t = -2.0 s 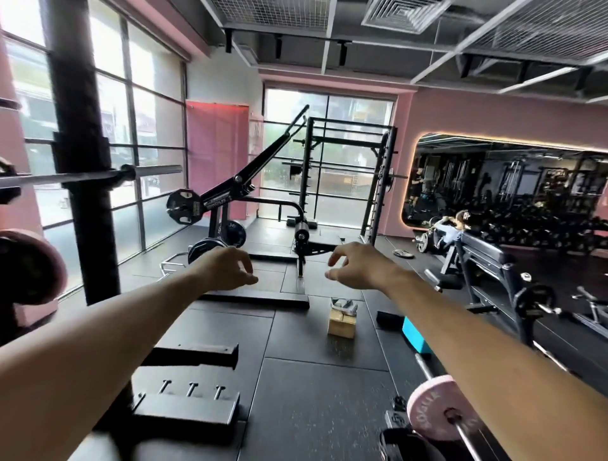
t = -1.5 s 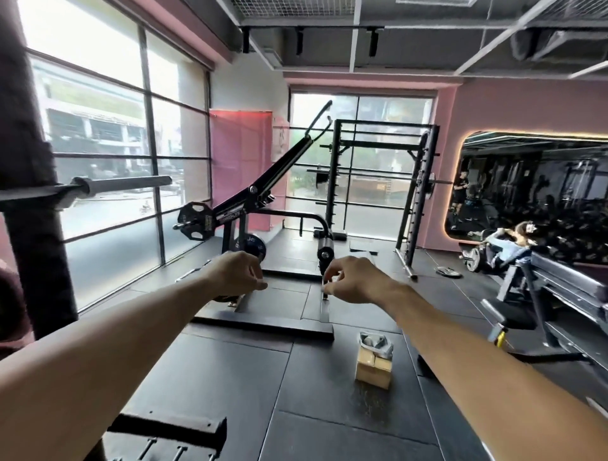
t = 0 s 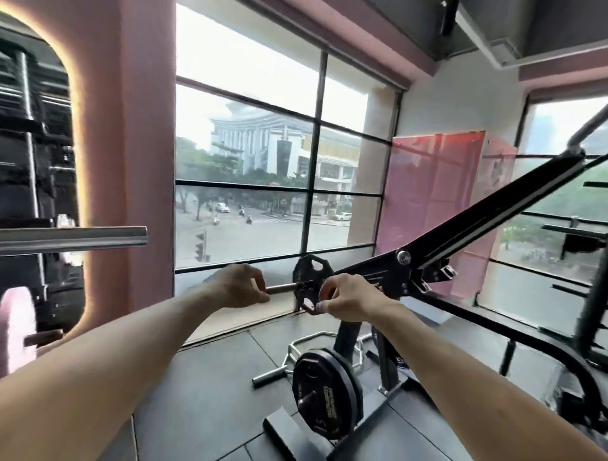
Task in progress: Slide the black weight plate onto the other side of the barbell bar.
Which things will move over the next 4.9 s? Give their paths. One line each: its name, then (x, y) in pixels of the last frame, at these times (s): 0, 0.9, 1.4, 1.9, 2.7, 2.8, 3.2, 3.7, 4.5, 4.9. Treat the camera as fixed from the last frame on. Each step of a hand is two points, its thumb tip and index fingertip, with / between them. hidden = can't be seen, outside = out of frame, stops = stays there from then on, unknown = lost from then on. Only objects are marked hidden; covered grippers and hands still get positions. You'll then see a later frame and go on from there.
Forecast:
black 5 kg Hammer Strength weight plate: hidden hidden (25, 216) (25, 216) (3, 217) outside outside outside (87, 230) (104, 224)
left hand: (271, 299)/(265, 295) (248, 232)/(244, 231) (183, 222)/(178, 222) (96, 226)/(91, 226) outside outside outside outside (88, 230)/(79, 226) (121, 223)/(104, 218)
right hand: (316, 305)/(319, 300) (270, 231)/(271, 230) (205, 222)/(204, 221) (122, 222)/(116, 222) (21, 208)/(15, 209) (14, 212)/(2, 210) outside (6, 222)/outside (96, 229)/(72, 219) (109, 220)/(92, 210)

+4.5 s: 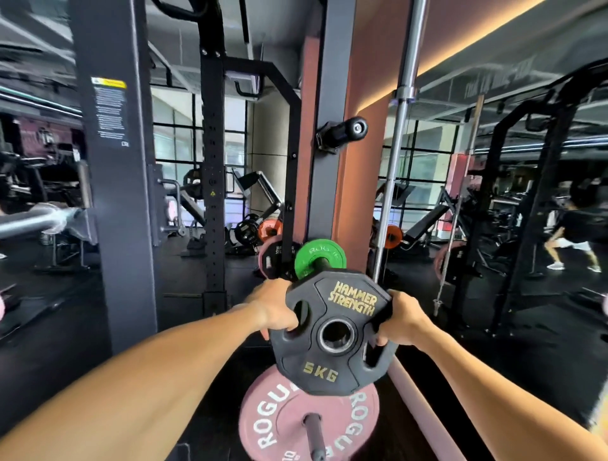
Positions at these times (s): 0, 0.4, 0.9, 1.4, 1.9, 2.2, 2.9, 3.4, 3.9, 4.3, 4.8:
black 5 kg Hammer Strength weight plate: (335, 334) (224, 325) outside outside outside outside outside outside (30, 221) (44, 218) (31, 215)
left hand: (284, 326)/(292, 311) (141, 330)/(157, 298) outside outside outside outside outside outside outside (4, 225)/outside outside
right hand: (373, 346)/(379, 306) (274, 329)/(277, 289) (20, 333)/(11, 284) outside outside outside outside outside/(4, 218) (76, 216)/(86, 206) (89, 213)/(96, 202) (48, 232)/(63, 212)

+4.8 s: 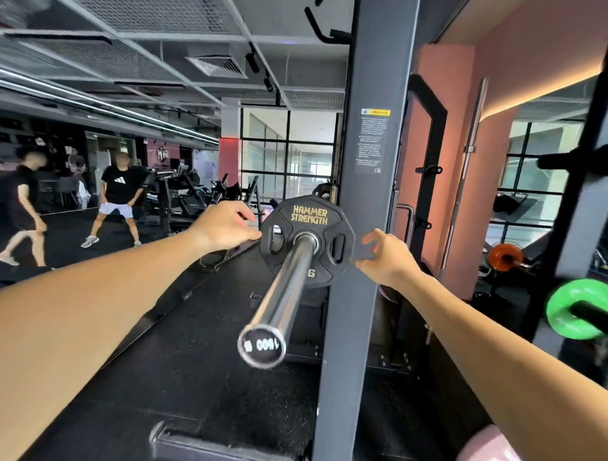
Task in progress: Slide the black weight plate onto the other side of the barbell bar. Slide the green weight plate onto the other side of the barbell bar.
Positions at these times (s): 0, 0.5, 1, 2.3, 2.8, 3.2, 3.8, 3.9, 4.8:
green Rogue weight plate: (579, 309) (579, 309) (579, 309) (581, 310) outside outside (369, 355) (306, 359) (265, 331)
left hand: (260, 233)/(256, 223) (329, 230)/(320, 220) outside/(603, 300) (572, 307)/(551, 302) outside outside (346, 340)/(340, 334) (276, 343)/(274, 339) (222, 312)/(232, 298)
right hand: (362, 263)/(364, 243) (487, 293)/(478, 279) outside (601, 296)/(602, 287) outside outside (427, 336)/(445, 326) (361, 339)/(384, 332) (294, 318)/(313, 297)

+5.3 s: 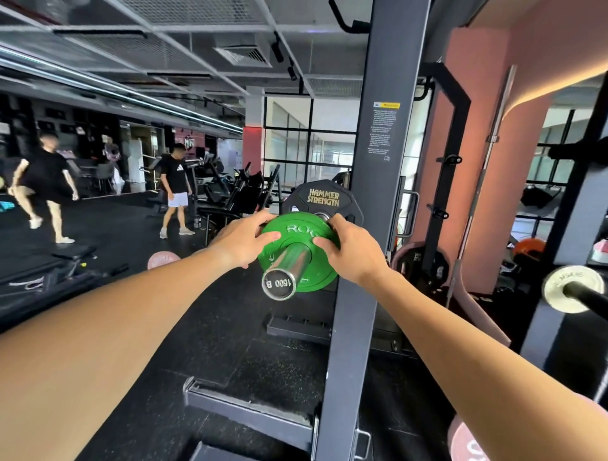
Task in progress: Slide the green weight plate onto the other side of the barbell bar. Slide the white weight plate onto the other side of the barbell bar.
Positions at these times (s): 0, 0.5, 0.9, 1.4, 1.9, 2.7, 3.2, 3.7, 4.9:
green Rogue weight plate: (299, 252) (315, 230) (317, 225) stops
small white Rogue weight plate: (573, 289) (573, 289) (573, 289) (573, 289) (573, 289) (573, 289) (573, 289) (568, 289) outside
left hand: (279, 232)/(279, 223) (303, 213)/(295, 207) (304, 213)/(293, 213) (296, 203)/(288, 207) (341, 210)/(329, 218) outside outside/(594, 282) (564, 283)/(549, 278) outside
right hand: (315, 236)/(328, 228) (329, 216)/(341, 206) (329, 212)/(344, 213) (348, 223)/(352, 224) (427, 267)/(431, 270) outside outside (592, 281)/(589, 270) outside

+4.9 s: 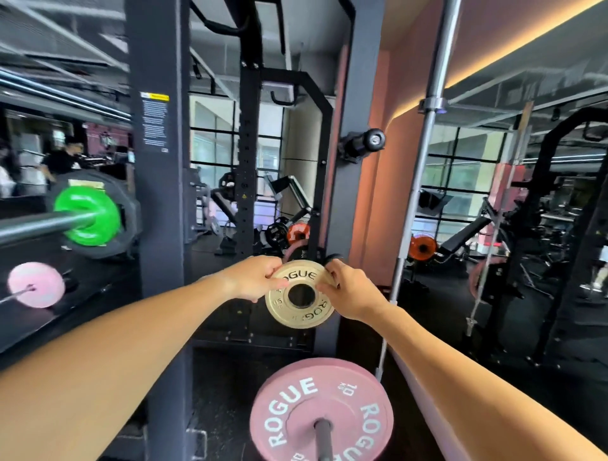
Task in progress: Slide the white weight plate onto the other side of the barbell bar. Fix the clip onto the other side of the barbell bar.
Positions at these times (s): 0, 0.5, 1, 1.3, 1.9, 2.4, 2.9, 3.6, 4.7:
small white Rogue weight plate: (301, 295) outside outside outside outside outside (76, 216) stops
left hand: (281, 282)/(271, 285) outside outside outside outside outside (62, 207)/(55, 197) (1, 200)/outside (296, 223)/(290, 221)
right hand: (311, 283)/(320, 277) (3, 276)/(20, 268) outside outside outside (6, 224)/(23, 217) (88, 212)/(104, 199) (72, 230)/(71, 230) (350, 252)/(348, 250)

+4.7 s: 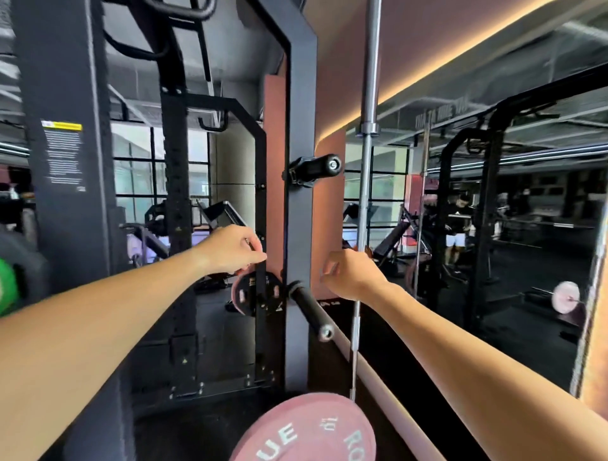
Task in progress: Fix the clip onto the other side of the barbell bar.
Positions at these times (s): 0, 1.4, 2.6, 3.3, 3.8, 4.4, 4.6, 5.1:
black barbell collar clip: (300, 172) (338, 163) outside outside outside outside outside outside
left hand: (266, 258)/(259, 257) (321, 157)/(315, 153) outside outside outside outside outside outside
right hand: (327, 280)/(324, 278) (352, 151)/(344, 157) outside outside outside outside outside outside

